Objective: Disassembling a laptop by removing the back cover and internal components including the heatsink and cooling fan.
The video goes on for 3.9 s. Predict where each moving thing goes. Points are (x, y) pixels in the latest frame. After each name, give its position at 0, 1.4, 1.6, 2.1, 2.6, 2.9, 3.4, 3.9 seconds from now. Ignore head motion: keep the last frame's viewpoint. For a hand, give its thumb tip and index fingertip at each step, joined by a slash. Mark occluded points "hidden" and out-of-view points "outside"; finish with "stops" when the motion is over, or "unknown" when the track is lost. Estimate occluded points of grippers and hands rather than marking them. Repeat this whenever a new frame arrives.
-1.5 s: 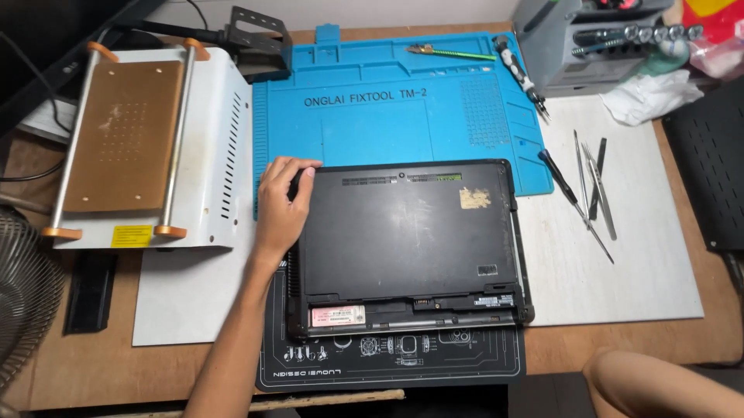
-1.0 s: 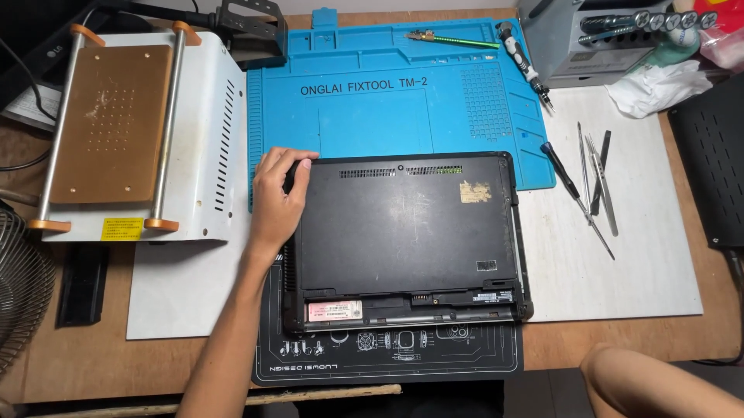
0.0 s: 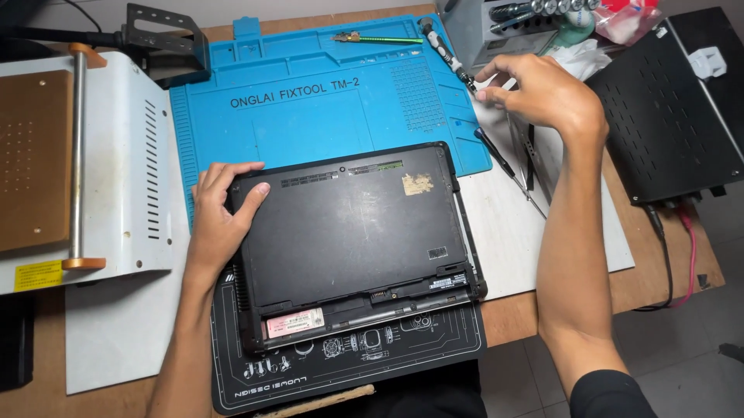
left hand: (266, 187)/(265, 169) (268, 322)/(256, 277) (277, 363)/(261, 319) (265, 351)/(264, 316) (265, 351)/(264, 314) (266, 350)/(266, 315) (274, 349)/(254, 312) (276, 344)/(258, 313)
right hand: (480, 95)/(477, 84) (350, 210)/(351, 160) (350, 207)/(349, 167) (349, 212)/(349, 161) (346, 216)/(347, 163) (338, 218)/(339, 165) (297, 346)/(260, 330) (287, 345)/(259, 318)

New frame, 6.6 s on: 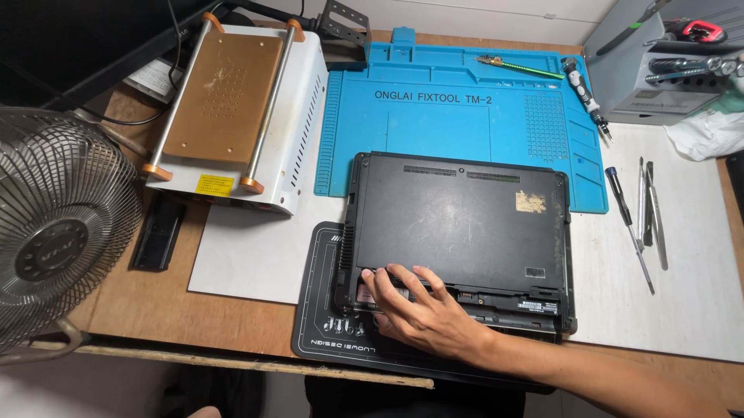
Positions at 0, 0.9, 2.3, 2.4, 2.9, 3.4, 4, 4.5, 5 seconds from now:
black laptop back cover: (459, 224) (459, 224) (458, 224) (458, 222) (458, 215) (478, 217) (495, 132) (486, 153) (427, 118)
left hand: (229, 344)/(229, 310) outside (382, 160)/(376, 151) (379, 158)/(376, 147) (361, 153)/(362, 140) (359, 147)/(375, 141) (372, 167)/(368, 177) (383, 182)/(403, 163) (390, 201)/(398, 165)
right hand: (375, 310)/(367, 272) (375, 312)/(367, 276) (553, 173)/(555, 162) (554, 174)/(559, 157) (578, 185)/(577, 157) (586, 185)/(595, 173) (592, 178)/(592, 206) (626, 172)/(592, 189) (651, 178)/(583, 164)

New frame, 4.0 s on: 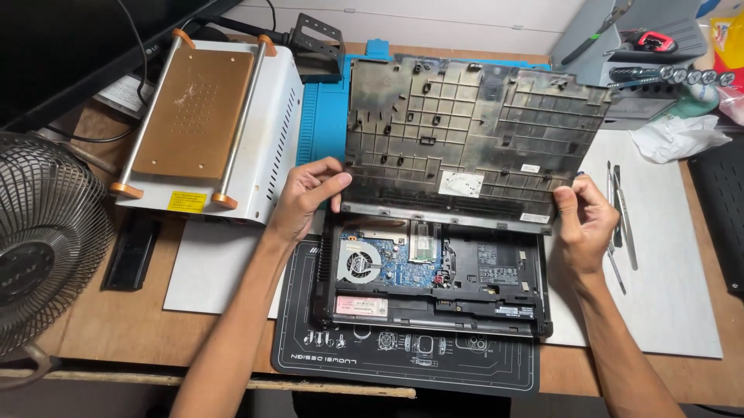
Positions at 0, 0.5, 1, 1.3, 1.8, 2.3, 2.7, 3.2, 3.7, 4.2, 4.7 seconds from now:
black laptop back cover: (467, 142) (460, 162) (402, 130) (398, 114) (307, 127) (224, 121) (199, 115) stops
left hand: (349, 179)/(345, 188) (359, 193)/(379, 174) (366, 211)/(374, 175) (380, 227)/(356, 234) (328, 244)/(303, 256) (264, 205)/(250, 220) (221, 190)/(191, 218) (180, 198)/(194, 213) (179, 219)/(218, 251) (327, 205)/(330, 233) (350, 164)/(355, 167)
right hand: (561, 184)/(563, 212) (592, 178)/(563, 195) (615, 184)/(553, 171) (597, 186)/(542, 173) (554, 194)/(519, 183) (540, 194)/(516, 184) (536, 194)/(513, 189) (534, 194)/(513, 191) (534, 194)/(514, 192) (533, 191)/(517, 191) (533, 184)/(525, 186)

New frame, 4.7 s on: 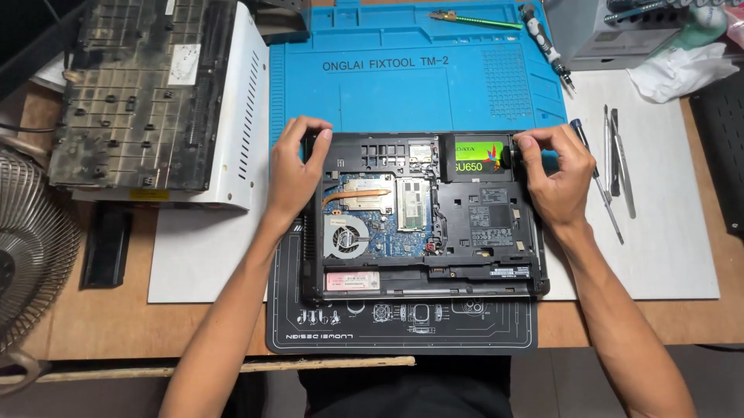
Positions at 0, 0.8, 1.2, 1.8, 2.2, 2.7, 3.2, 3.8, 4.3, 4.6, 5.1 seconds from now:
left hand: (328, 129)/(334, 131) (382, 183)/(385, 170) (394, 201)/(410, 187) (396, 205)/(412, 187) (400, 205)/(412, 184) (400, 204)/(412, 183) (404, 208)/(413, 184) (409, 215)/(416, 182) (410, 217)/(416, 178) (411, 219)/(413, 178) (423, 233)/(414, 178)
right hand: (526, 134)/(518, 137) (461, 220)/(452, 206) (426, 265)/(425, 228) (425, 268)/(422, 233) (424, 268)/(422, 234) (426, 265)/(421, 236) (428, 253)/(424, 233) (429, 250)/(426, 227) stops

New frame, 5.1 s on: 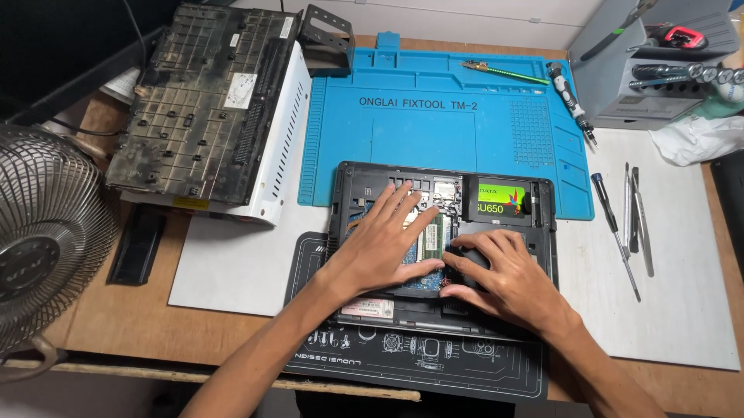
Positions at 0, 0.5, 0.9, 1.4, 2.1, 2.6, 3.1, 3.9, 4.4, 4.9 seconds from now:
left hand: (442, 270)/(437, 215) (443, 269)/(437, 215) (443, 269)/(437, 216) (444, 270)/(441, 216) (445, 261)/(445, 200) (441, 262)/(452, 197) (431, 243)/(439, 205) (441, 254)/(442, 226) (443, 258)/(442, 228) (445, 259)/(444, 227)
right hand: (444, 289)/(443, 261) (443, 291)/(443, 262) (444, 292)/(443, 263) (443, 293)/(444, 264) (449, 290)/(451, 257) (445, 291)/(441, 251) (453, 279)/(445, 253) (460, 257)/(459, 231) stops

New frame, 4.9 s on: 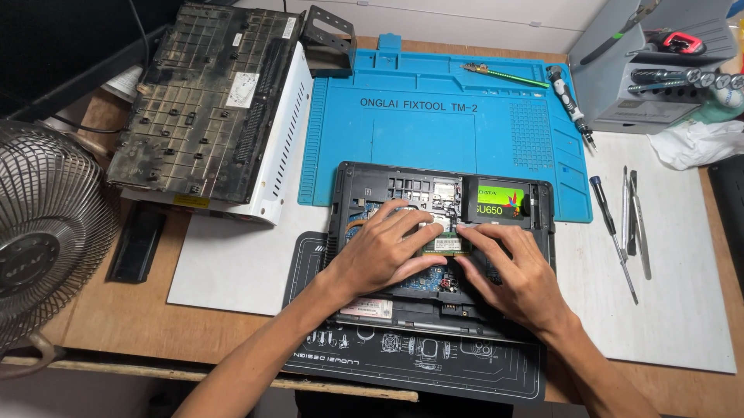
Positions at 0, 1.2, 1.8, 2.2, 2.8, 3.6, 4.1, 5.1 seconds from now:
green RAM stick with white label: (444, 244) (445, 243) (443, 244) (443, 244) (443, 232) (425, 125) (423, 123) (435, 66)
left hand: (445, 261)/(443, 229) (444, 259)/(449, 225) (387, 177)/(388, 171) (386, 132)/(385, 144) (370, 110)/(378, 120) (365, 110)/(375, 120) (363, 109)/(375, 116) (363, 108)/(371, 121)
right hand: (463, 256)/(460, 232) (464, 257)/(462, 233) (464, 259)/(461, 234) (462, 259)/(459, 235) (463, 246)/(460, 221) (440, 138)/(438, 120) (439, 134)/(439, 118) (447, 69)/(451, 58)

